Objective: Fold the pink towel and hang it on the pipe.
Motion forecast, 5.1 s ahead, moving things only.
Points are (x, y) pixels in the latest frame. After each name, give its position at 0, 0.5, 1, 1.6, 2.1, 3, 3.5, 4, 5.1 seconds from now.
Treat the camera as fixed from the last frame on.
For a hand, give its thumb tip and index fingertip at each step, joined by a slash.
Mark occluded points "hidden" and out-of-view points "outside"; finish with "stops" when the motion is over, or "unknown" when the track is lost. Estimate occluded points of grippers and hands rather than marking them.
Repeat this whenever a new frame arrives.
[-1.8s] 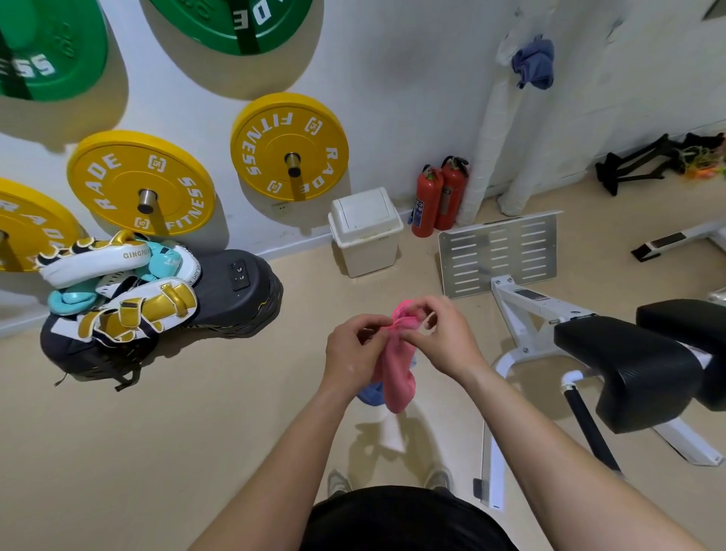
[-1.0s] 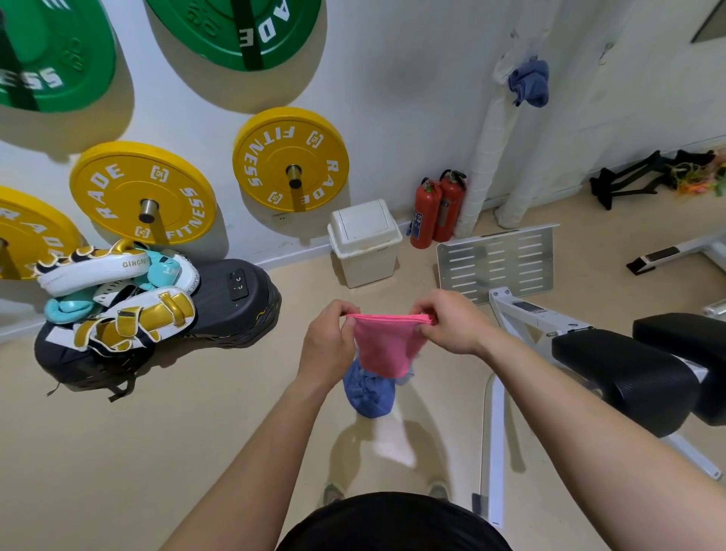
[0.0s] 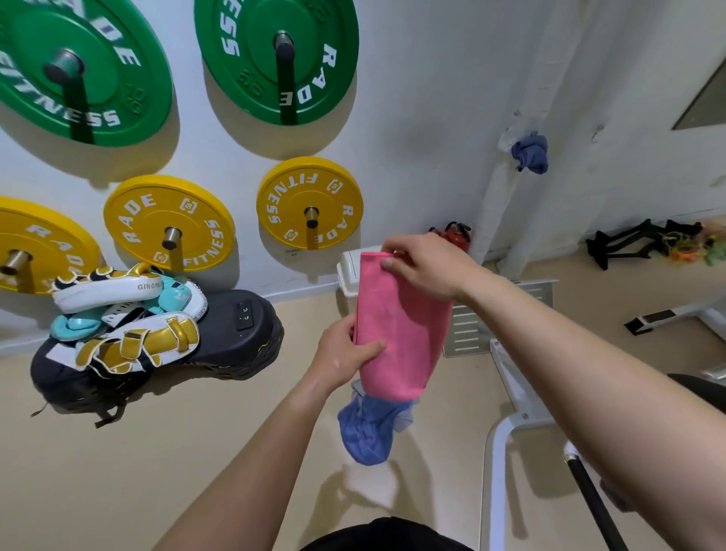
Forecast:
pink towel: (400, 327) (411, 313) (406, 319) (401, 345) (413, 354) (408, 371) (408, 373) (400, 366) (417, 382)
left hand: (385, 343)/(380, 324) (351, 345)/(353, 354) (339, 343)/(338, 340) (327, 321)/(321, 324) (370, 361)/(350, 336) (386, 335)/(375, 329) (408, 350)/(409, 334) (390, 364)/(398, 333) (405, 364)/(389, 349)
right hand: (381, 259)/(383, 263) (455, 235)/(463, 241) (475, 252)/(481, 256) (479, 309)/(481, 323) (478, 309)/(485, 323) (441, 331)/(443, 346) (414, 354)/(411, 364) (420, 356)/(412, 347) (408, 360)/(405, 351)

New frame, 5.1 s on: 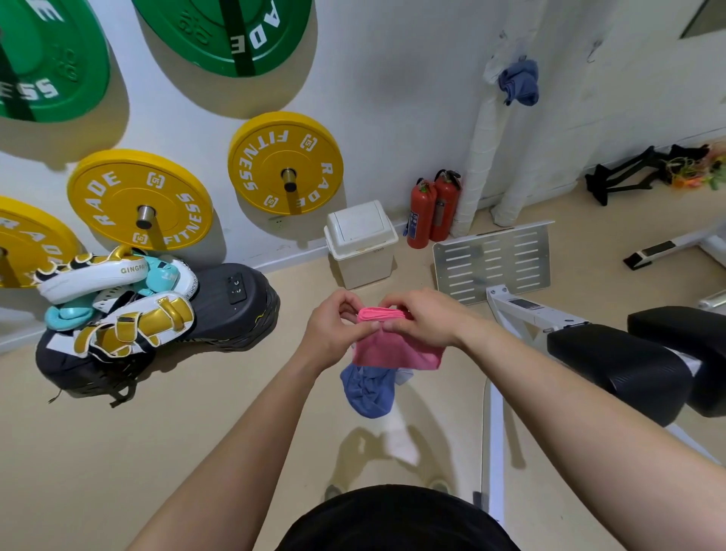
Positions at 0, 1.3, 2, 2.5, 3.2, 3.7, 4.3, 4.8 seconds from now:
pink towel: (392, 344) (486, 146) outside outside outside outside outside outside
left hand: (379, 327)/(362, 314) (454, 127)/(450, 144) outside outside outside outside outside outside
right hand: (381, 323)/(378, 314) (511, 112)/(513, 130) outside outside outside outside outside outside

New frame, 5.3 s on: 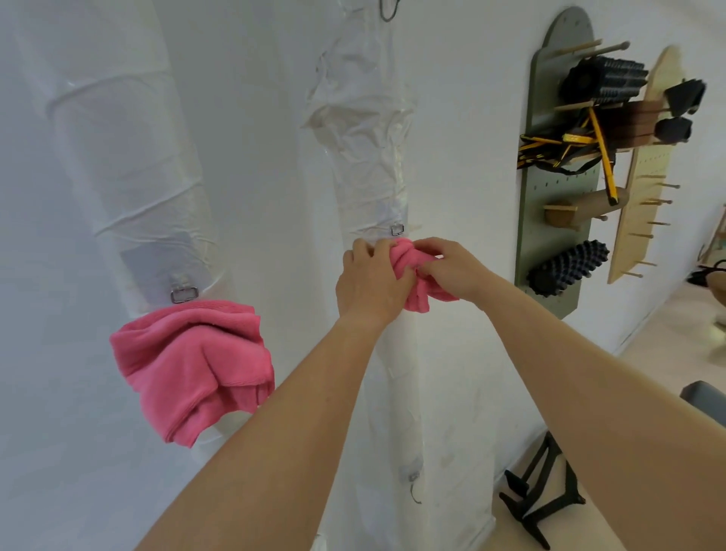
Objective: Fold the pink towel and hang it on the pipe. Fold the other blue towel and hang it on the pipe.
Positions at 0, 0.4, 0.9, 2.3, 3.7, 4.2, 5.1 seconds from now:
pink towel: (415, 274) (412, 273) (379, 328) hidden hidden hidden hidden
left hand: (410, 262)/(392, 240) (387, 258)/(366, 228) (284, 473)/(269, 381) unknown
right hand: (424, 268)/(407, 248) (431, 253)/(435, 223) (383, 458)/(404, 379) unknown

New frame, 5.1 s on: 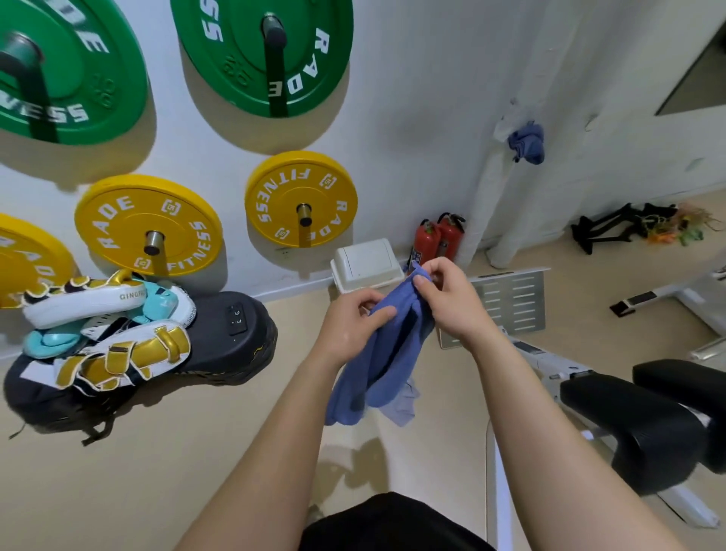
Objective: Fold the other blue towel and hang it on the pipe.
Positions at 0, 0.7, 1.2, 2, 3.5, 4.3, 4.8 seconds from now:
dark blue towel: (381, 347) (389, 347) (395, 327) (400, 328) (407, 351) (410, 343) (397, 358)
left hand: (391, 308)/(393, 307) (389, 284)/(394, 288) (349, 305)/(352, 319) (364, 306)/(363, 317) (378, 324)/(391, 320) (397, 316)/(400, 313) (395, 309)/(394, 312)
right hand: (416, 275)/(418, 280) (404, 292)/(402, 292) (451, 257)/(447, 261) (425, 253)/(424, 259) (400, 325)/(398, 322) (409, 315)/(402, 311) (407, 316)/(402, 316)

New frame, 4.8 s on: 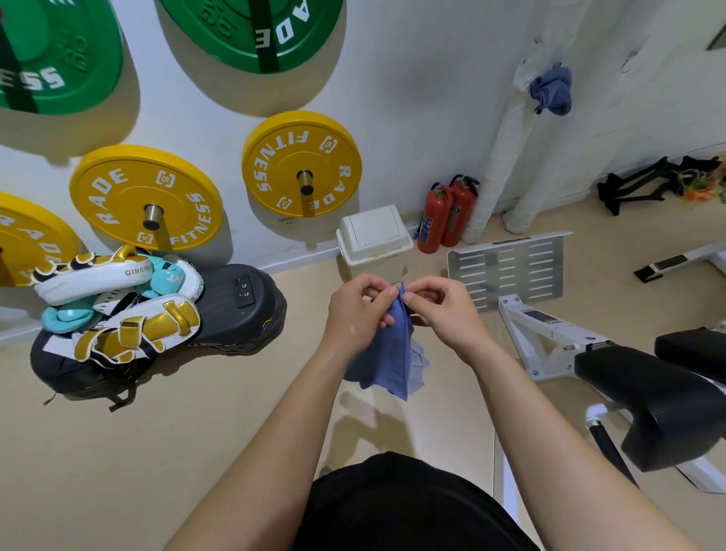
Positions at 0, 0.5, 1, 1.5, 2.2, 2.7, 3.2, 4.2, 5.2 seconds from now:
dark blue towel: (386, 349) (408, 326) (404, 285) (400, 286) (396, 296) (393, 291) (400, 332) (400, 325) (393, 326)
left hand: (391, 288)/(390, 292) (392, 286)/(399, 280) (371, 303)/(363, 313) (309, 307)/(312, 302) (313, 263)/(316, 264) (304, 251)/(306, 253) (366, 291)/(359, 299) (389, 305)/(403, 283) (341, 310)/(357, 314)
right hand: (404, 296)/(399, 295) (403, 275)/(397, 272) (423, 200)/(417, 203) (471, 213)/(467, 215) (503, 252)/(501, 256) (503, 252)/(498, 255) (446, 289)/(445, 291) (401, 296)/(407, 284) (416, 287)/(409, 287)

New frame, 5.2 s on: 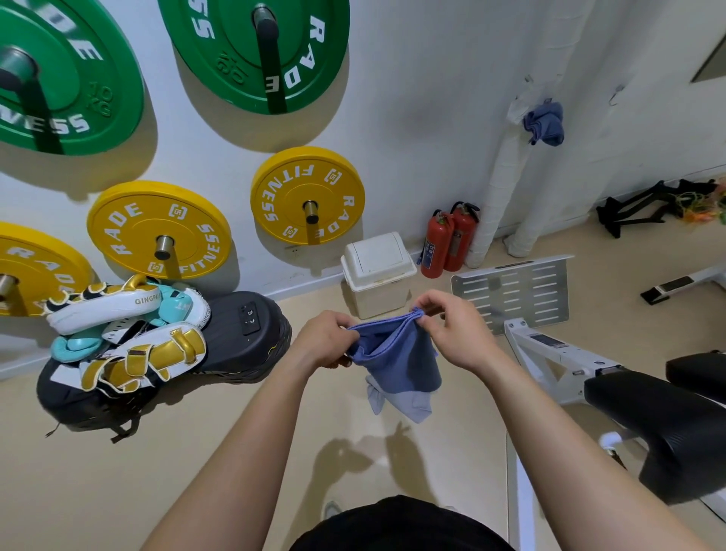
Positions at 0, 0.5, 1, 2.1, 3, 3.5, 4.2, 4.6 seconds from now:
dark blue towel: (398, 353) (397, 353) (406, 346) (394, 343) (415, 319) (398, 322) (398, 334) (403, 340)
left hand: (347, 338)/(363, 343) (350, 344)/(362, 332) (389, 355)/(379, 332) (409, 317)/(408, 301) (369, 340)/(361, 341) (325, 307)/(322, 308) (359, 302)/(350, 304) (396, 311)/(412, 308)
right hand: (420, 315)/(412, 315) (430, 309)/(425, 309) (435, 305)/(431, 305) (405, 335)/(392, 300) (467, 250)/(463, 258) (476, 281)/(477, 290) (439, 308)/(444, 317) (407, 314)/(405, 310)

